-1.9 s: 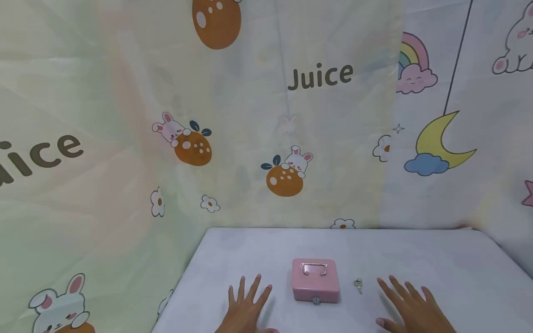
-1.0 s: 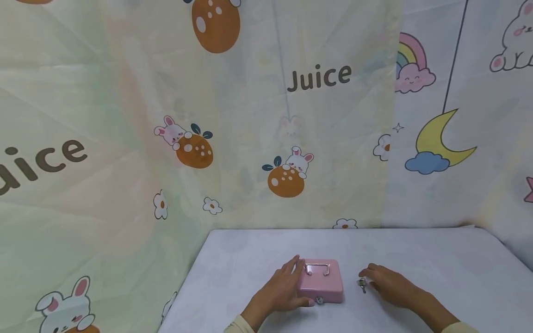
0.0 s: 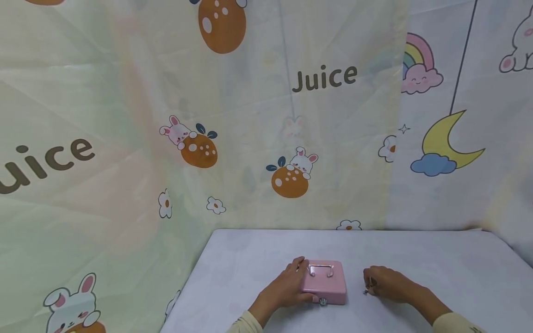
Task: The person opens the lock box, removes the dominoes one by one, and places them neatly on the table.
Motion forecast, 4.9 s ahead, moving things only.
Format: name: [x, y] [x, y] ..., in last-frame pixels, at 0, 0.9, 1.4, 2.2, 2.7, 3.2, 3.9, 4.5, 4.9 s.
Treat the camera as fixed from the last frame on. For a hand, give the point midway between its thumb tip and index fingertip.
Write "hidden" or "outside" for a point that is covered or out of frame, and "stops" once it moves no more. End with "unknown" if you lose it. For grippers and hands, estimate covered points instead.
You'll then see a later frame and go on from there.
small silver keys on a ring: [369, 286] [368, 285] [368, 285] [373, 286] [375, 293] [363, 303] [337, 310] [328, 306] [325, 304]
right hand: [371, 291] [370, 290] [370, 290] [375, 293] [381, 300] [369, 311] [343, 321] [334, 317] [330, 316]

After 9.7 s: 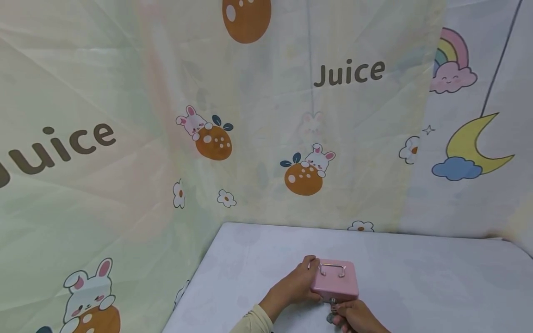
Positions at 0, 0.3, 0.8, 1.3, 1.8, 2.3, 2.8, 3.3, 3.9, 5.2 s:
left hand: [324, 281] [324, 280] [324, 280] [322, 281] [321, 282] [318, 280] [316, 279] [317, 279] [317, 277] [318, 256]
right hand: [338, 316] [339, 318] [338, 317] [349, 320] [360, 309] [359, 288] [352, 285] [352, 285] [352, 282] [352, 261]

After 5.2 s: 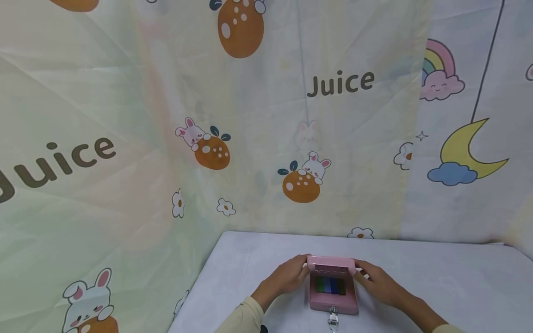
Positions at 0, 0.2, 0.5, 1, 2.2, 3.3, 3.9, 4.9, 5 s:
left hand: [316, 263] [316, 259] [316, 256] [315, 254] [312, 257] [323, 290] stops
right hand: [350, 268] [351, 265] [352, 260] [350, 259] [353, 262] [332, 288] [324, 289] [316, 291] [315, 291]

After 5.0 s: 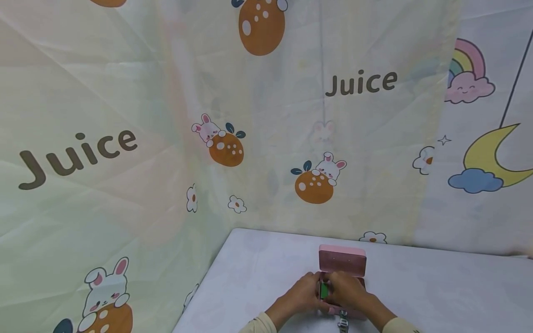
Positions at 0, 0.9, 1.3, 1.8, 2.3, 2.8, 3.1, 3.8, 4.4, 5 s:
green domino: [324, 290] [323, 290] [323, 290] [324, 290] [324, 289] [324, 286] [324, 286] [333, 288] [341, 288] [347, 289]
right hand: [326, 294] [325, 296] [325, 296] [324, 295] [324, 294] [324, 292] [325, 292] [332, 292] [340, 293] [348, 296]

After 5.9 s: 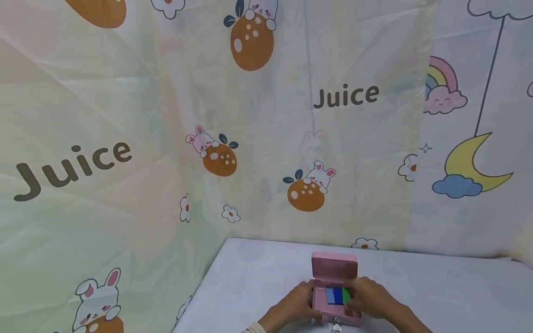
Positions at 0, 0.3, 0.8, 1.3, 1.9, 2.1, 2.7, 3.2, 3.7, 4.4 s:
green domino: [346, 295] [349, 296] [355, 295] [363, 295] [368, 304] [367, 306] [366, 307] [366, 308] [366, 312] [366, 312]
right hand: [345, 303] [346, 303] [353, 301] [363, 304] [370, 312] [368, 314] [367, 316] [367, 315] [367, 313] [342, 302]

